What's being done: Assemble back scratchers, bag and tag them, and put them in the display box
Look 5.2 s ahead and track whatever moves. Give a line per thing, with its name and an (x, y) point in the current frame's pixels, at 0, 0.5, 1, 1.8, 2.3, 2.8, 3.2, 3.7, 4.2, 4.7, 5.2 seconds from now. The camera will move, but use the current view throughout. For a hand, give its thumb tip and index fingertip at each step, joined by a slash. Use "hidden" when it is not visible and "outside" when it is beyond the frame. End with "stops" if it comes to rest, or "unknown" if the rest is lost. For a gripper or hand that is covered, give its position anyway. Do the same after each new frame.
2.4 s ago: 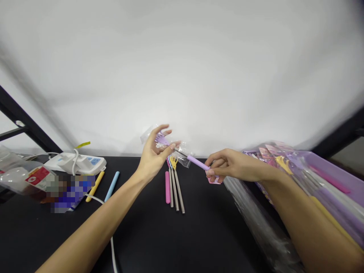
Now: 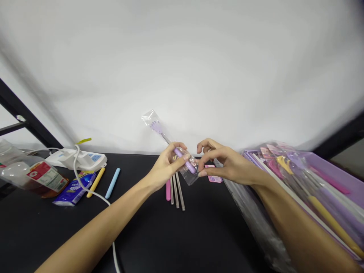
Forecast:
purple back scratcher: (173, 147) (175, 148) (174, 149) (175, 149) (175, 148) (181, 172) (189, 211) (194, 227) stops
clear plastic bag: (171, 146) (171, 145) (170, 145) (171, 144) (173, 145) (182, 171) (190, 209) (195, 222) stops
pink paper tag: (214, 177) (214, 177) (214, 177) (214, 177) (214, 177) (214, 177) (214, 177) (214, 172) (204, 156) (200, 155) (198, 157)
left hand: (191, 156)/(187, 150) (199, 176)/(191, 160) (194, 162)/(192, 163) (203, 182)/(192, 158) (198, 181)/(193, 157) (166, 137)/(161, 133) (186, 166)/(180, 139) (196, 185)/(194, 153) (197, 185)/(195, 152) (200, 186)/(196, 150) (201, 186)/(193, 146)
right hand: (201, 175)/(201, 174) (197, 165)/(203, 166) (198, 169)/(203, 168) (197, 173)/(194, 165) (197, 172)/(199, 173) (206, 194)/(210, 193) (211, 171)/(210, 166) (213, 176)/(211, 167) (203, 155)/(199, 155) (199, 153)/(192, 152) (197, 155)/(188, 149)

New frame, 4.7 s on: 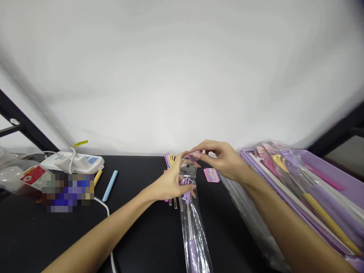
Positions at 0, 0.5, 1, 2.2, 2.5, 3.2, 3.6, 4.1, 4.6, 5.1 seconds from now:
purple back scratcher: (190, 230) (189, 228) (186, 225) (186, 224) (185, 224) (187, 224) (187, 222) (201, 193) (289, 171) (322, 194)
clear plastic bag: (192, 224) (191, 222) (188, 221) (189, 220) (188, 220) (188, 221) (186, 218) (203, 195) (297, 172) (351, 201)
pink paper tag: (195, 155) (192, 158) (194, 159) (192, 164) (192, 165) (193, 167) (190, 159) (174, 143) (242, 118) (282, 143)
left hand: (197, 187)/(193, 150) (198, 186)/(189, 147) (199, 183)/(199, 166) (200, 181)/(198, 166) (201, 181)/(200, 174) (197, 171)/(200, 173) (195, 167)/(199, 172) (183, 148)/(185, 149) (235, 148)/(226, 141) (298, 193)/(302, 186)
right hand: (196, 153)/(188, 152) (193, 156)/(185, 149) (195, 159)/(196, 160) (194, 159)/(192, 160) (194, 160)/(192, 160) (196, 171)/(192, 167) (193, 159)/(194, 159) (195, 179)/(204, 172) (266, 160)/(264, 151) (303, 179)/(302, 171)

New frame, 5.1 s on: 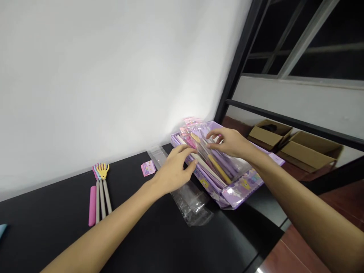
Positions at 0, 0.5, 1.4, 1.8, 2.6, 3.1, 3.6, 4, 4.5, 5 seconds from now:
yellow handle grip: outside outside outside (10, 244) (61, 217) (85, 209) (77, 212) (61, 217) (44, 221) (47, 228)
light blue handle grip: (2, 230) (2, 230) (0, 252) outside (51, 212) (74, 210) stops
metal rod with yellow claw: (106, 193) (106, 193) (106, 193) (102, 204) (119, 196) (124, 180) (124, 176) (122, 174) (120, 170) (113, 176)
left hand: (197, 160)/(201, 154) (158, 164)/(163, 162) (22, 228)/(36, 212) (38, 239)/(48, 211) (84, 199)/(90, 183) (101, 195)/(104, 183) (101, 196)/(97, 180) (93, 196)/(90, 186) (87, 193)/(87, 192) (88, 202)/(86, 197)
right hand: (207, 146)/(207, 140) (170, 141)/(172, 141) (89, 192)/(97, 190) (102, 194)/(105, 191) (114, 190)/(115, 176) (118, 171)/(119, 169) (119, 170)/(120, 169) (118, 167)/(118, 167) (117, 163)/(119, 164) (110, 164)/(114, 167)

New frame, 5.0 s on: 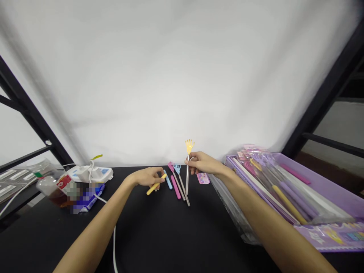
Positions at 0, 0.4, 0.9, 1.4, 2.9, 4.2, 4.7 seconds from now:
yellow handle grip: (156, 184) (159, 188) (166, 185) (167, 175) (168, 170) (159, 168) hidden
metal rod with yellow claw: (188, 170) (190, 161) (196, 155) (197, 155) (184, 166) (180, 168) (181, 162)
left hand: (169, 182)/(164, 180) (172, 186)/(169, 184) (177, 180)/(179, 179) (176, 173)/(176, 178) (182, 170)/(177, 179) (165, 171)/(164, 172) (159, 168)/(153, 173)
right hand: (185, 162)/(186, 165) (186, 157)/(188, 158) (190, 146)/(193, 154) (190, 148)/(189, 158) (182, 156)/(197, 166) (186, 170)/(185, 173) (196, 165)/(202, 172)

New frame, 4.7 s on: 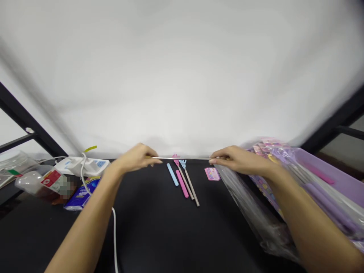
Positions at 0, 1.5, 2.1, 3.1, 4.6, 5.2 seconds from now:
yellow handle grip: hidden (62, 144) (123, 155) (170, 158) (138, 159) (65, 141)
metal rod with yellow claw: (191, 159) (166, 149) (183, 157) (190, 158) (187, 158) (163, 148)
left hand: (164, 165)/(156, 169) (151, 140)/(144, 152) (164, 145)/(156, 154) (169, 148)/(162, 157) (174, 149)/(165, 158) (151, 136)/(145, 146)
right hand: (210, 163)/(215, 170) (214, 154)/(222, 159) (201, 157)/(205, 158) (196, 159)/(198, 159) (197, 154)/(206, 159) (212, 148)/(219, 155)

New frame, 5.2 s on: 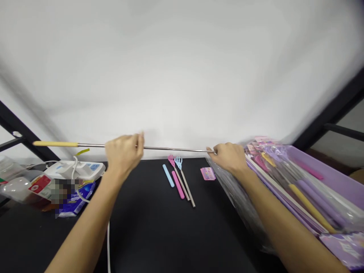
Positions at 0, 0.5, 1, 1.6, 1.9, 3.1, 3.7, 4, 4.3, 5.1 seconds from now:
yellow handle grip: (56, 143) (43, 154) (70, 164) (119, 153) (144, 162) hidden (67, 155) (47, 147) (82, 155) (177, 161)
metal rod with yellow claw: (159, 149) (155, 152) (153, 160) (179, 155) (186, 161) (182, 150) (162, 155) (154, 148) (164, 156) (188, 161)
left hand: (146, 136)/(140, 147) (165, 145)/(158, 155) (174, 151)/(167, 160) (160, 146)/(154, 158) (178, 155)/(172, 165) (148, 140)/(143, 153) (166, 147)/(159, 157) (134, 137)/(131, 150) (171, 152)/(166, 160) (175, 153)/(170, 164)
right hand: (209, 148)/(216, 155) (203, 148)/(210, 154) (196, 155)/(202, 158) (201, 156)/(205, 158) (192, 160)/(195, 161) (208, 151)/(213, 156) (207, 150)/(212, 156) (213, 146)/(218, 152) (195, 154)/(200, 158) (190, 160)/(193, 163)

